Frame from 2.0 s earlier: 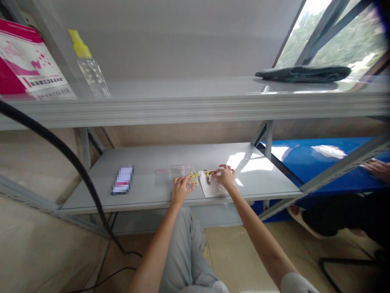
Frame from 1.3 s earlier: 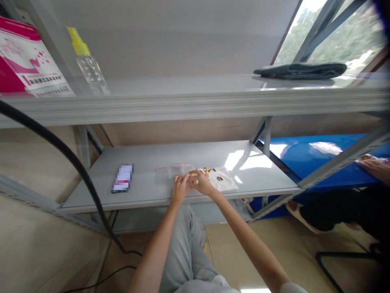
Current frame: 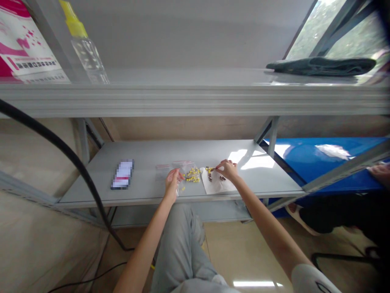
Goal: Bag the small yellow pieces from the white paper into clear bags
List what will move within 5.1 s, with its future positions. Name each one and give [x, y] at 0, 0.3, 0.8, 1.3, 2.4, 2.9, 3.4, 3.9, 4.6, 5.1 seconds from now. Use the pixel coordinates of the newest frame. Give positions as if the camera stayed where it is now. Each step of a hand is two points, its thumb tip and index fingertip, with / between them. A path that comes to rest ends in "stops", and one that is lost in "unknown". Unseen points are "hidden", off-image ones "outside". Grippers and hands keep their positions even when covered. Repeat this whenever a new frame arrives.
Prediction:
clear zip bag with a few yellow pieces: [180, 183] [182, 182] [183, 183] [184, 182] [184, 185] [185, 182] [185, 182] [181, 182] [191, 182] [196, 187]
left hand: [179, 171]/[179, 171] [172, 169]/[180, 172] [190, 183]/[188, 178] [189, 182]/[188, 177] [185, 185]/[189, 178] [189, 182]/[188, 177] [189, 182]/[188, 178] [186, 179]/[183, 175] [199, 180]/[197, 175] [187, 166]/[195, 164]
right hand: [218, 169]/[217, 168] [213, 168]/[212, 168] [211, 170]/[212, 169] [210, 168]/[210, 169] [186, 185]/[183, 185] [210, 176]/[212, 172] [212, 175]/[214, 173] [212, 172]/[214, 172] [199, 176]/[196, 174] [209, 188]/[207, 186]

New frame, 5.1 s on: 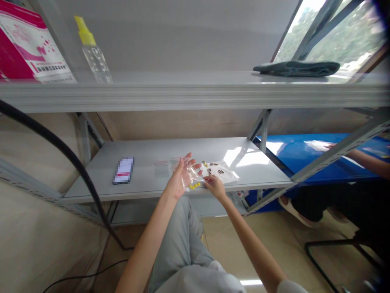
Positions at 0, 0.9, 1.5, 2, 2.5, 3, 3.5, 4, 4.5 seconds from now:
clear zip bag with a few yellow pieces: [193, 178] [193, 180] [184, 178] [193, 185] [198, 192] [202, 193] [215, 199] [213, 200] [211, 200]
clear zip bag with many yellow pieces: [178, 164] [178, 164] [178, 164] [178, 164] [178, 164] [178, 164] [178, 164] [189, 161] [189, 162]
left hand: [184, 157]/[191, 155] [192, 164]/[190, 163] [195, 178]/[192, 174] [197, 187]/[198, 181] [196, 197]/[203, 188] [200, 185]/[206, 183] [181, 179]/[180, 172] [191, 172]/[192, 166] [186, 169]/[187, 168]
right hand: [205, 181]/[203, 179] [205, 178]/[204, 176] [206, 166]/[207, 167] [194, 183]/[193, 182] [194, 193]/[193, 196] [195, 200]/[191, 195] [210, 202]/[207, 201] [210, 202]/[207, 201] [208, 204]/[205, 204]

